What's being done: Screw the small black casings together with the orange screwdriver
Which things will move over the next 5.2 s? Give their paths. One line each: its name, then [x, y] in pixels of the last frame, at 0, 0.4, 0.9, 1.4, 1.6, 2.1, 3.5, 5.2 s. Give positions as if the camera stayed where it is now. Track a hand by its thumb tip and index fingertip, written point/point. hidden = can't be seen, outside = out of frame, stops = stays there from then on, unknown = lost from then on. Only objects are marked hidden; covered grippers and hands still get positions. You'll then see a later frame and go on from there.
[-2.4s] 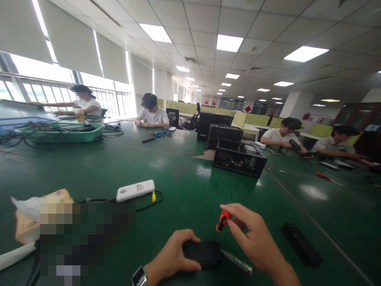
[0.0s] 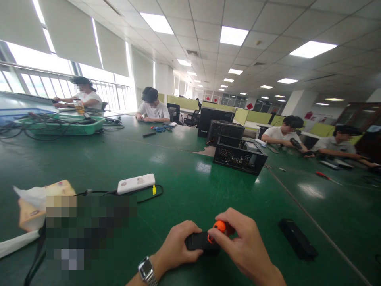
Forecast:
orange-handled screwdriver: [215, 232] [215, 232] [215, 233] [217, 227] [217, 228] [222, 223] [215, 222] [217, 228]
small black casing: [201, 242] [202, 242] [202, 242] [207, 241] [207, 242] [208, 237] [202, 235] [210, 242]
left hand: [198, 253]/[201, 239] [198, 254]/[202, 237] [198, 254]/[201, 238] [214, 244]/[218, 230] [216, 237]/[217, 238] [219, 236]/[221, 237] [218, 237]/[215, 241] [217, 238]/[218, 240]
right hand: [212, 232]/[216, 231] [223, 231]/[214, 218] [216, 230]/[215, 227] [219, 231]/[207, 212] [212, 235]/[209, 212] [219, 222]/[215, 218] [208, 224]/[202, 218] unknown

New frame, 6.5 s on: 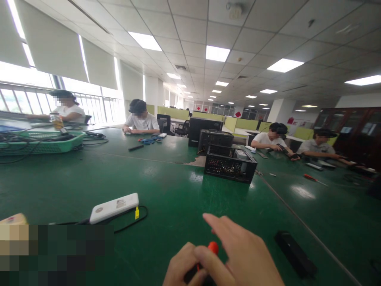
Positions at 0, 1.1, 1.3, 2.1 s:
orange-handled screwdriver: [210, 253] [227, 228] [227, 246] [224, 243]
small black casing: [195, 276] [193, 274] [193, 275] [180, 249]
left hand: [208, 271]/[208, 270] outside/[195, 263] outside/[196, 264] [180, 249]/[180, 241]

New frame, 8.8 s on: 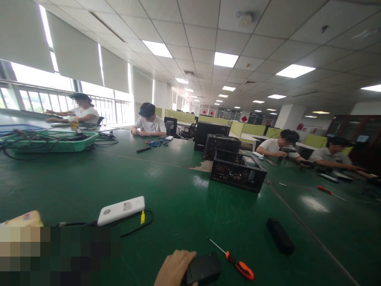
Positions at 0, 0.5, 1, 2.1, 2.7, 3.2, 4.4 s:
orange-handled screwdriver: [232, 259] [232, 259] [233, 259] [230, 236] [227, 239] stops

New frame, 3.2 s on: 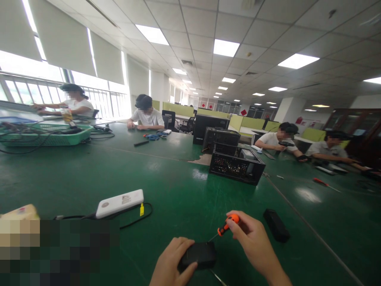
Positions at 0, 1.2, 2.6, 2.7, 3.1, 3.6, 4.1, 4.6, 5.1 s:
orange-handled screwdriver: [224, 229] [223, 230] [220, 235] [219, 236] [215, 239] [208, 246] [209, 251] [211, 260] [214, 248]
right hand: [229, 221]/[224, 218] [224, 224]/[226, 223] [230, 223]/[227, 225] [228, 224]/[226, 225] [222, 227]/[221, 230] [218, 251]/[206, 233] [218, 260]/[206, 247] [218, 273]/[206, 262] [219, 251]/[212, 237]

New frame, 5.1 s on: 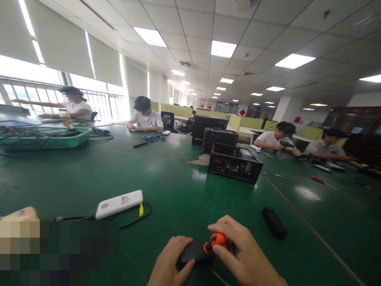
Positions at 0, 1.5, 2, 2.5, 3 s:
orange-handled screwdriver: [211, 245] [222, 217] [224, 249] stops
small black casing: [195, 254] [196, 253] [193, 253] [188, 234] [193, 242]
metal tweezers: [220, 278] [220, 278] [220, 278] [220, 278] [233, 256]
left hand: [192, 260]/[195, 244] [191, 261]/[195, 244] [184, 262]/[191, 245] [182, 245]/[180, 229] [186, 253]/[188, 234]
right hand: [216, 247]/[209, 234] [230, 225]/[231, 226] [232, 257]/[234, 255] unknown

